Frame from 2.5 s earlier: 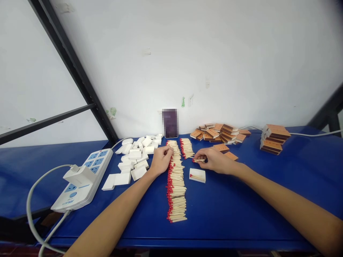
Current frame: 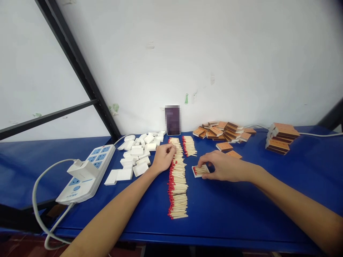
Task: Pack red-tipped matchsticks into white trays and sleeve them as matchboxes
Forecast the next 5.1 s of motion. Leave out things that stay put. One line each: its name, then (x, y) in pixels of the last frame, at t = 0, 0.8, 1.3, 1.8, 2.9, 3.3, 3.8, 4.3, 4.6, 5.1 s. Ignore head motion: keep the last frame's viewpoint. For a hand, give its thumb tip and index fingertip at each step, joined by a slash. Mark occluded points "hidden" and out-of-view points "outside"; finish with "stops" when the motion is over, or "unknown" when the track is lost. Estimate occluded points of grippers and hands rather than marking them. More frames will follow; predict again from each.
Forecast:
left hand: (175, 146)/(174, 156) (175, 148)/(174, 156) (175, 148)/(173, 157) (174, 145)/(174, 154) (173, 145)/(173, 154) (180, 156)/(189, 161) (185, 164)/(191, 167) (185, 164)/(187, 168) (185, 160)/(188, 163) (163, 140)/(167, 150)
right hand: (202, 177)/(199, 170) (202, 179)/(198, 176) (201, 168)/(198, 159) (201, 179)/(195, 169) (196, 155)/(193, 155) (194, 156)/(191, 157) (194, 156)/(193, 158) (194, 157)/(197, 160) (194, 158)/(196, 160) (195, 155)/(193, 157)

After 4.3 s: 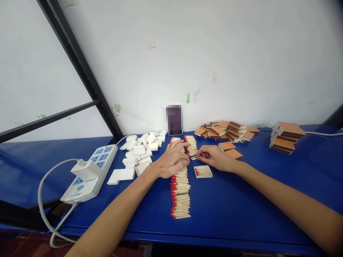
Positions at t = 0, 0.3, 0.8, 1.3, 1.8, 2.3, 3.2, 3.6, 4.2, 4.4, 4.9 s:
left hand: (187, 163)/(189, 168) (187, 160)/(190, 162) (165, 140)/(169, 150) (166, 140)/(166, 151) (167, 142)/(169, 151) stops
right hand: (196, 157)/(199, 160) (196, 158)/(199, 160) (197, 155)/(195, 157) (197, 155)/(195, 158) (197, 156)/(196, 159) (197, 156)/(195, 158) (198, 155)/(194, 156) (199, 155)/(196, 158) (198, 155)/(195, 156) stops

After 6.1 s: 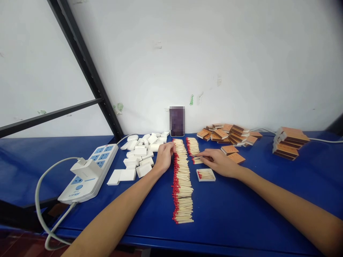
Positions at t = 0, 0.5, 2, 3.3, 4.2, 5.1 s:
right hand: (201, 157)/(195, 158) (202, 157)/(198, 159) (201, 152)/(199, 157) (201, 162)/(200, 166) (202, 162)/(200, 165) (202, 162)/(201, 163)

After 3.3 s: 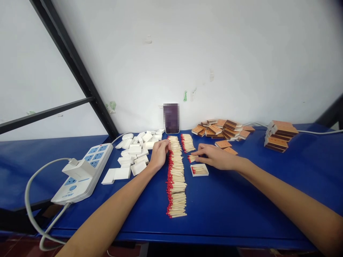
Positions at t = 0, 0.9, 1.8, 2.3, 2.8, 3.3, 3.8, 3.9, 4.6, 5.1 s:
small bunch of red-tipped matchsticks: (193, 158) (197, 159) (197, 159) (198, 161) (199, 158) stops
right hand: (194, 158)/(194, 163) (196, 158)/(194, 161) (196, 158)/(195, 159) (197, 160)/(196, 164) (199, 158)/(200, 161) (200, 157)/(197, 159) (200, 157)/(201, 160) (200, 157)/(201, 160) (203, 158)/(203, 161) (203, 158)/(203, 161)

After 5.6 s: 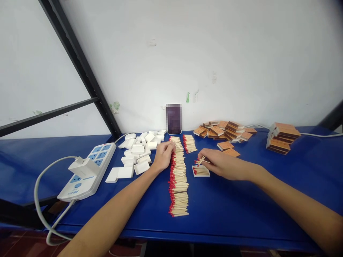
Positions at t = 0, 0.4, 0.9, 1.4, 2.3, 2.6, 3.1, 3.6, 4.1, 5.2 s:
white matchbox tray: (201, 171) (200, 171) (201, 171) (203, 172) (203, 169) (204, 169) (201, 165) stops
small bunch of red-tipped matchsticks: (201, 161) (200, 168) (201, 169) (202, 170) hidden hidden hidden hidden hidden hidden
right hand: (204, 162)/(201, 164) (204, 167)/(200, 170) (199, 168)/(201, 169) (206, 167)/(205, 168) (206, 177)/(203, 167) (208, 179)/(203, 168) (203, 170)/(200, 168) (203, 163)/(201, 165) (201, 165)/(196, 164) (202, 172)/(203, 171)

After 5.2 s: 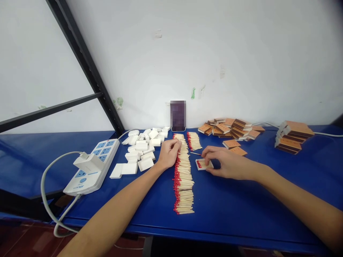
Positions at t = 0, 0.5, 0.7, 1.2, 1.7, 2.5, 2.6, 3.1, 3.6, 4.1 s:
single red-tipped matchstick: (195, 153) (195, 153) (197, 153) (207, 155) (207, 160) hidden hidden hidden hidden hidden
left hand: (181, 141)/(179, 152) (182, 141)/(179, 152) (181, 141)/(179, 152) (180, 141)/(178, 152) (180, 140)/(178, 151) (176, 139)/(175, 148) (175, 139)/(175, 148) (175, 139)/(175, 147) (177, 140)/(177, 148) (177, 140)/(178, 148)
right hand: (207, 170)/(209, 169) (210, 155)/(197, 157) (212, 155)/(200, 158) (211, 154)/(206, 157) (205, 161)/(207, 163) (197, 149)/(197, 150) (198, 149)/(197, 150) (199, 149)/(198, 150) stops

